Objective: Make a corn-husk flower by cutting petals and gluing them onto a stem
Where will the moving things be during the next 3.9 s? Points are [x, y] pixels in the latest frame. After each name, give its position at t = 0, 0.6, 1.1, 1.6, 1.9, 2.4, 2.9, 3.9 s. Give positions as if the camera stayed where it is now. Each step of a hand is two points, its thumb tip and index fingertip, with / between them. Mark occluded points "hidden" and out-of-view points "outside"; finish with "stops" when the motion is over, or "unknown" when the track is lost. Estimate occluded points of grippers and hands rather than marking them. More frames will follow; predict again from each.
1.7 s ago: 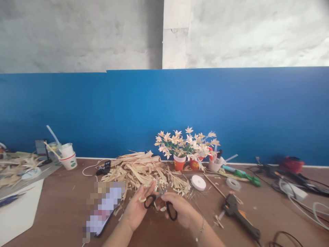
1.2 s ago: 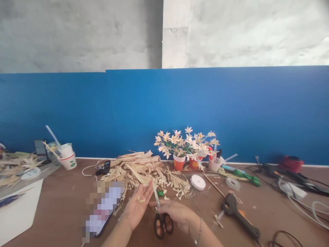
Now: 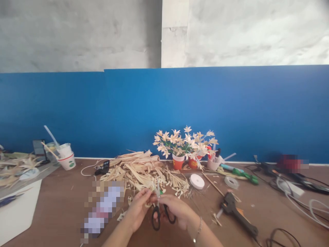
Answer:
black-handled scissors: [161, 208] [161, 203] [161, 202] [171, 189] [173, 190] [174, 192] [177, 194] [177, 194]
narrow corn-husk strip: [150, 200] [151, 199] [150, 198] [144, 195] [144, 199] [153, 197] [135, 200] [154, 198]
thin wire stem: hidden hidden hidden hidden hidden hidden [153, 205] [156, 199]
left hand: [152, 191]/[152, 194] [152, 190]/[152, 197] [152, 190]/[153, 198] [147, 187]/[146, 188] [146, 187]/[147, 189] [153, 192]/[154, 194] [137, 187]/[137, 188] [156, 194]/[155, 197]
right hand: [157, 199]/[150, 202] [160, 192]/[153, 204] [161, 190]/[154, 204] [170, 182]/[166, 193] [172, 193]/[174, 191] [161, 192]/[159, 192] [151, 205]/[153, 209] [156, 196]/[157, 202]

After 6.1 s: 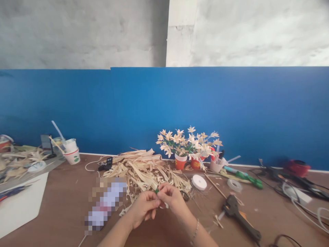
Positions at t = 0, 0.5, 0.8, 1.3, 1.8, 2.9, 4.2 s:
thin wire stem: [158, 196] [163, 193] [162, 193] [162, 187] [156, 202] [161, 198] [160, 195]
left hand: [162, 201]/[159, 205] [160, 199]/[158, 202] [157, 197]/[159, 202] [155, 192]/[154, 192] [157, 199]/[156, 201] [157, 197]/[160, 200] [157, 192]/[157, 194]
right hand: [158, 194]/[161, 199] [163, 186]/[169, 194] [164, 184]/[168, 192] [167, 182]/[169, 188] [157, 207]/[157, 208] [159, 200]/[162, 200] [161, 195]/[163, 202]

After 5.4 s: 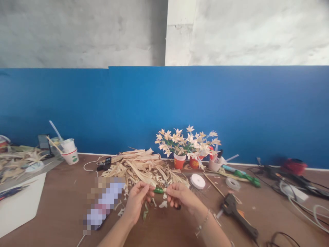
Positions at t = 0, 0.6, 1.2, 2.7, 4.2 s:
black hot glue gun: [236, 213] [236, 213] [236, 213] [236, 213] [201, 200]
narrow corn-husk strip: [154, 188] [160, 195] [159, 192] [163, 193] [170, 196]
thin wire stem: [159, 190] [162, 195] [162, 192] [163, 194] [169, 198]
left hand: [150, 185]/[150, 189] [158, 197]/[161, 195] [157, 193]/[159, 197] [164, 194]/[163, 199] [170, 200]/[169, 205]
right hand: [165, 189]/[169, 197] [163, 193]/[166, 201] [164, 190]/[167, 198] [164, 185]/[167, 190] [196, 202]/[196, 204]

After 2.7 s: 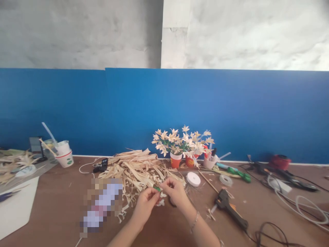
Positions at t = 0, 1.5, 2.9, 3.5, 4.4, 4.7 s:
black hot glue gun: [229, 208] [196, 196] [182, 207] [183, 212] [227, 206] [227, 206]
narrow corn-husk strip: [161, 191] [167, 194] [166, 199] [168, 197] [155, 186] [157, 189]
thin wire stem: [161, 192] [167, 196] [165, 200] [167, 198] [154, 189] [156, 191]
left hand: [162, 192]/[160, 198] [167, 198]/[167, 203] [166, 200]/[166, 205] [167, 201]/[166, 204] [156, 191]/[155, 191] unknown
right hand: [161, 184]/[164, 189] [192, 199]/[193, 200] [181, 213]/[179, 213] [185, 214]/[182, 210] [180, 199]/[178, 201] [168, 199]/[166, 201]

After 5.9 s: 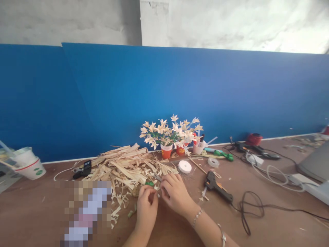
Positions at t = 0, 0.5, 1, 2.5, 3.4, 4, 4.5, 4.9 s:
thin wire stem: [157, 192] [157, 192] [158, 191] [160, 192] [162, 194] stops
corn-husk petal: [160, 194] [161, 193] [165, 178] [162, 187] [164, 189] stops
left hand: [155, 193]/[158, 196] [156, 194]/[159, 197] [158, 192]/[159, 195] [162, 193]/[162, 192] [164, 196]/[164, 194] stops
right hand: [165, 188]/[161, 189] [165, 188]/[162, 189] [168, 182]/[162, 178] [164, 182]/[166, 188] [165, 184]/[169, 193] [166, 185]/[169, 194] [166, 186]/[169, 194] [164, 184]/[169, 193]

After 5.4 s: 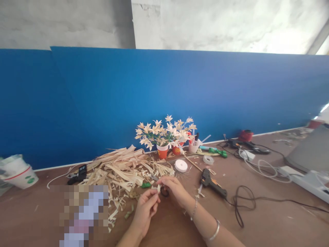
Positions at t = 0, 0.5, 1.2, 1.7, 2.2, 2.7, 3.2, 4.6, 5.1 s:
black hot glue gun: [211, 183] [211, 183] [211, 183] [211, 183] [211, 183] [211, 183] [214, 183] [167, 195] [167, 196]
right hand: [161, 180]/[157, 185] [160, 185]/[158, 187] [158, 186]/[160, 189] [158, 185]/[158, 190] [158, 186]/[160, 183] [159, 185]/[162, 186] [201, 176]/[198, 174] [174, 196]/[172, 196] [173, 196]/[172, 196]

